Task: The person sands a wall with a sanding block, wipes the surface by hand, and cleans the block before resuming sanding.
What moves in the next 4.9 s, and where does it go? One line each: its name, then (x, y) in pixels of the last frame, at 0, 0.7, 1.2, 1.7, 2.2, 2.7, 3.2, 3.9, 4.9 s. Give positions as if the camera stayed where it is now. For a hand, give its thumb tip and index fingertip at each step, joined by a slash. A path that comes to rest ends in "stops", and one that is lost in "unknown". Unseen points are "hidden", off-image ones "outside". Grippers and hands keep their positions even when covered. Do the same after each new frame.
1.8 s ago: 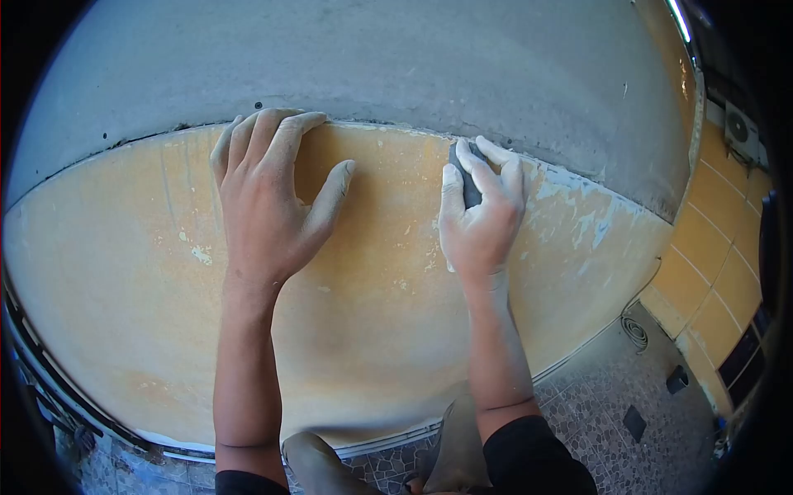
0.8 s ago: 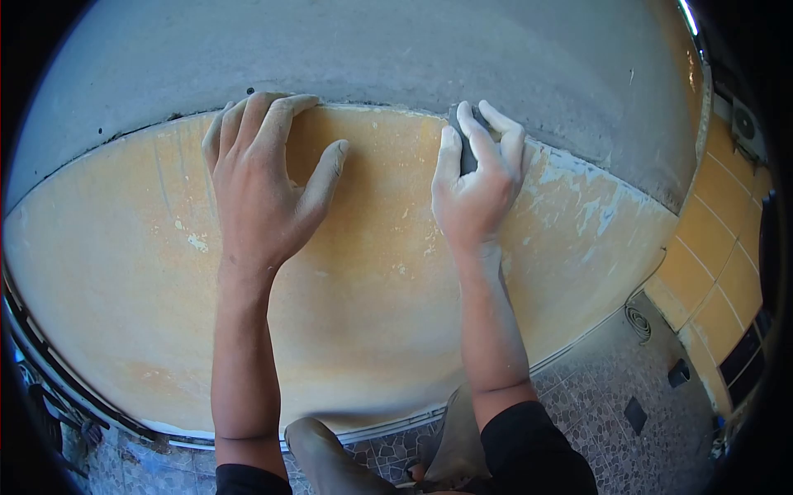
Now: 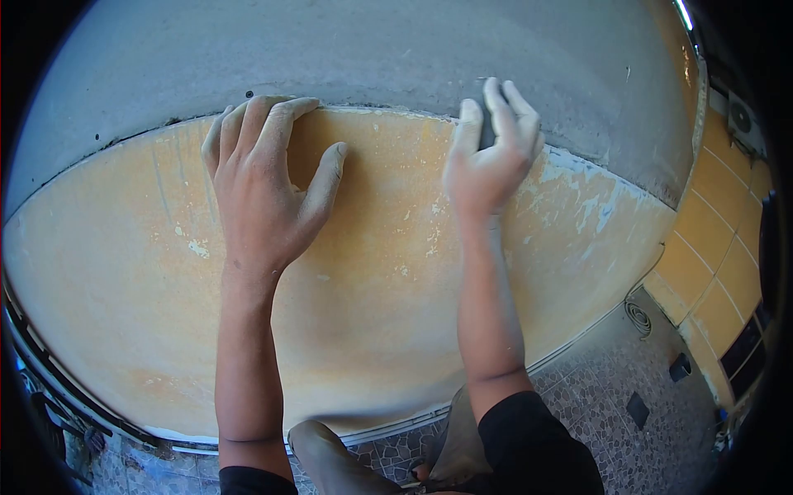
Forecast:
dark gray sanding block: (487, 130) (413, 236) (422, 303) (404, 411) (403, 412) (401, 413) (404, 416) (424, 409) (503, 164)
left hand: (328, 149)/(313, 109) (318, 128)/(305, 106) (318, 125)/(295, 108) (429, 186)/(402, 123) (575, 232)/(588, 192) (551, 210)/(566, 157) (362, 217)/(349, 147) (408, 398)/(401, 368) (360, 130)/(340, 111)
right hand: (469, 104)/(484, 85) (393, 236)/(389, 209) (401, 306)/(399, 291) (393, 417)/(392, 405) (394, 414)/(394, 401) (393, 413)/(395, 402) (395, 417)/(395, 406) (430, 385)/(408, 385) (494, 137)/(513, 116)

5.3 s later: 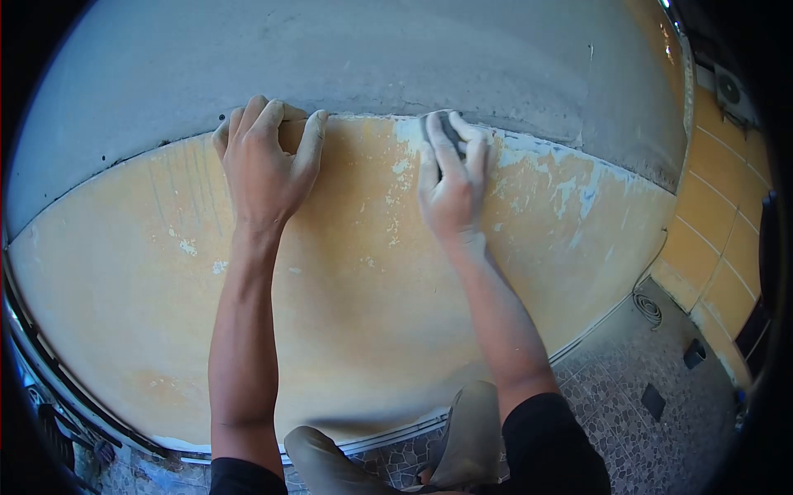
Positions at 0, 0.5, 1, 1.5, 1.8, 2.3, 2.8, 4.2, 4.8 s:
dark gray sanding block: (442, 155) (447, 155) (486, 145) (443, 139) (552, 153) (550, 172) (504, 175) (600, 188) (602, 187)
left hand: (318, 120)/(301, 127) (321, 119)/(301, 127) (313, 125)/(295, 140) (329, 123)/(307, 118) (322, 120)/(307, 120) (318, 114)/(299, 121) (314, 110)/(294, 128) (303, 101)/(278, 135) (303, 99)/(278, 137)
right hand: (424, 147)/(430, 116) (437, 143)/(454, 119) (450, 137)/(458, 108) (423, 139)/(432, 104) (528, 135)/(539, 120) (546, 172)/(560, 149) (495, 188)/(497, 160) (592, 186)/(601, 169) (596, 184)/(599, 173)

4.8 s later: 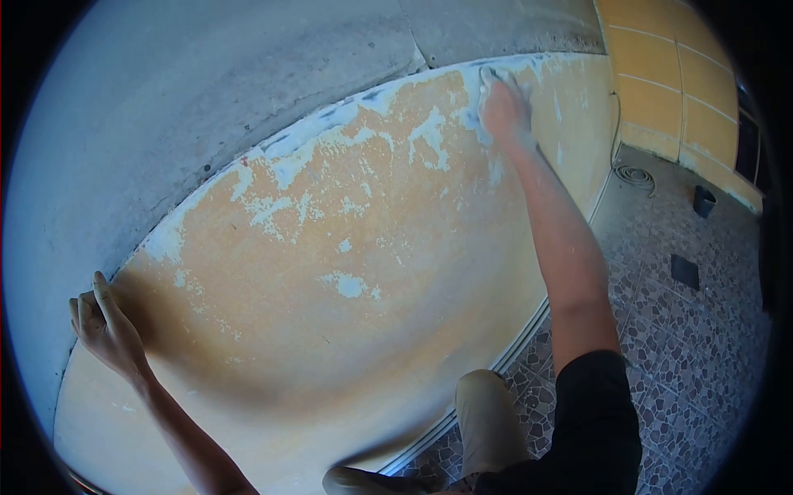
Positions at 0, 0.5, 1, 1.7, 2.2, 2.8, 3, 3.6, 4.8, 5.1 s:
dark gray sanding block: (494, 90) (495, 90) (489, 103) (495, 84) (478, 97) (483, 122) (487, 86) (435, 192) (237, 405) (340, 427)
left hand: (96, 276)/(107, 311) (95, 274)/(108, 314) (94, 273)/(107, 311) (94, 272)/(107, 309) (92, 270)/(107, 309) (91, 275)/(104, 303) (90, 273)/(104, 305) (95, 268)/(109, 311) (158, 348)/(133, 320) (298, 451)/(272, 430)
right hand: (484, 92)/(482, 76) (486, 90)/(479, 73) (478, 101)/(475, 83) (481, 87)/(478, 73) (469, 94)/(476, 74) (475, 115)/(480, 94) (478, 87)/(481, 68) (426, 195)/(424, 168) (242, 413)/(213, 408) (343, 426)/(331, 417)

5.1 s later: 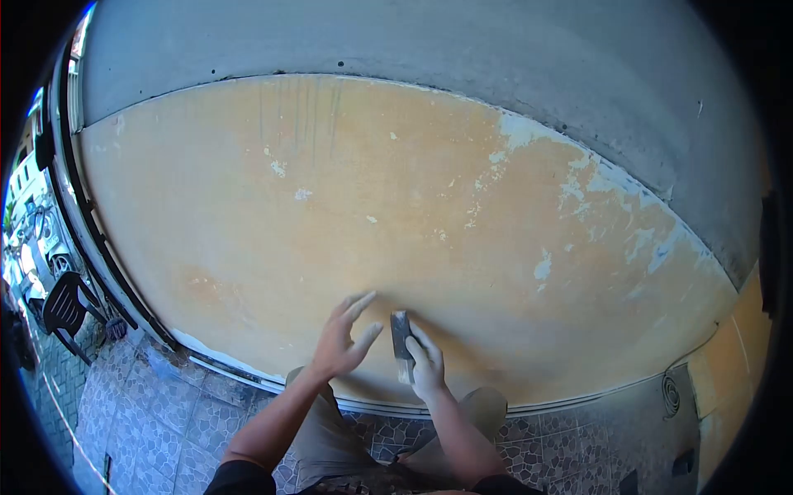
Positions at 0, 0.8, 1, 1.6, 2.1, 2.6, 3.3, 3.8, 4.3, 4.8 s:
dark gray sanding block: (403, 345) (374, 375) (380, 368) (392, 374) (382, 376) (381, 382) (384, 332) (484, 173) (484, 157) (489, 159)
left hand: (377, 335)/(371, 302) (369, 364)/(362, 340) (377, 359)/(374, 336) (392, 365)/(398, 343) (377, 358)/(382, 325) (375, 366)/(379, 323) (380, 307)/(399, 280) (378, 130)/(375, 71) (396, 106)/(390, 75) (397, 105)/(391, 79)
right hand: (408, 347)/(401, 333) (358, 430)/(363, 425) (347, 423)/(354, 419) (331, 403)/(337, 404) (423, 380)/(395, 366) (422, 389)/(390, 375) (407, 349)/(407, 302) (466, 186)/(483, 152) (472, 160)/(484, 136) (479, 155)/(490, 133)

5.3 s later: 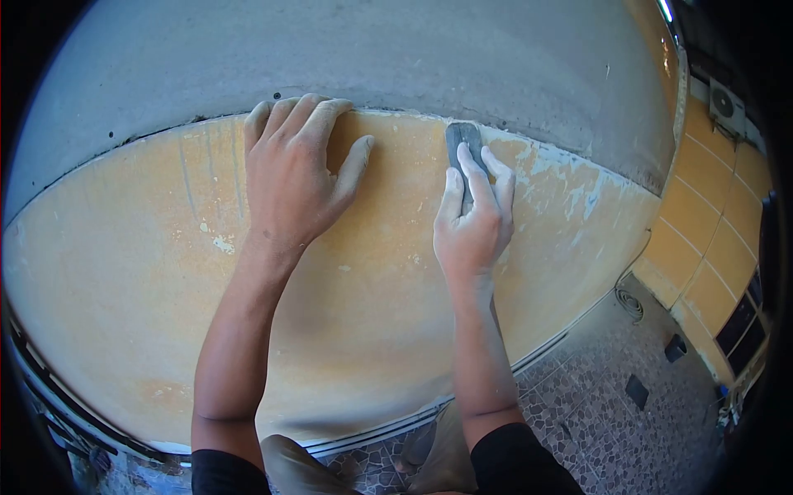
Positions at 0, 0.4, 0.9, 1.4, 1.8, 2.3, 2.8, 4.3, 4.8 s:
dark gray sanding block: (467, 173) (469, 181) (466, 161) (458, 202) (461, 174) (476, 180) (442, 195) (444, 235) (463, 201)
left hand: (359, 137)/(344, 108) (357, 137)/(344, 109) (356, 138)/(345, 106) (353, 141)/(343, 105) (347, 140)/(342, 106) (344, 140)/(342, 104) (345, 142)/(341, 103) (446, 206)/(440, 173) (313, 125)/(303, 95)
right hand: (452, 177)/(459, 152) (456, 181)/(461, 156) (453, 170)/(458, 146) (447, 196)/(453, 169) (450, 176)/(461, 155) (487, 174)/(487, 144) (431, 187)/(444, 163) (433, 243)/(449, 210) (445, 206)/(467, 178)

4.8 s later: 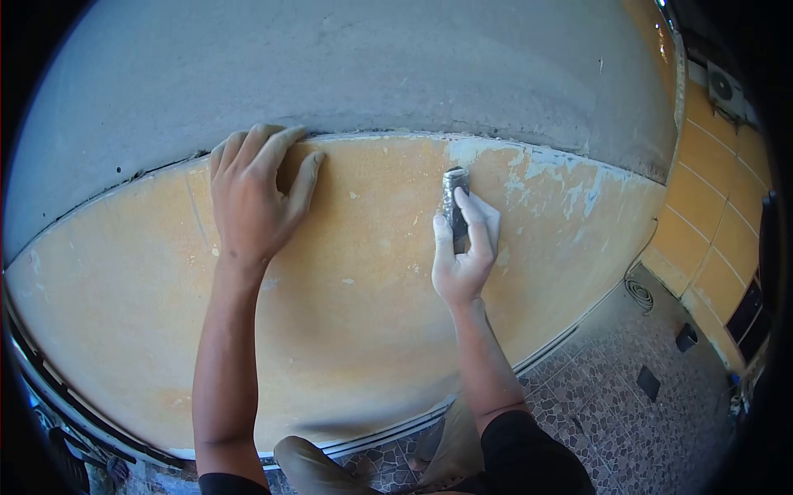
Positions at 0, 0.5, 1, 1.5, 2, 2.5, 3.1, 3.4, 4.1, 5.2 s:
dark gray sanding block: (456, 213) (450, 202) (463, 201) (434, 261) (456, 209) (446, 208) (460, 163) (460, 159) (482, 163) (361, 306)
left hand: (307, 154)/(295, 126) (313, 160)/(300, 138) (310, 160)/(301, 135) (424, 240)/(419, 201) (370, 167)/(347, 114) (294, 150)/(280, 139) (295, 150)/(280, 145) (299, 147)/(285, 151) (300, 142)/(285, 149) (312, 167)/(290, 138)
right hand: (439, 219)/(458, 191) (434, 191)/(444, 172) (454, 199)/(468, 175) (457, 242)/(435, 226) (444, 213)/(458, 192) (431, 190)/(441, 173) (446, 159)/(456, 136) (448, 160)/(458, 138) (449, 157)/(463, 137) (353, 305)/(348, 291)

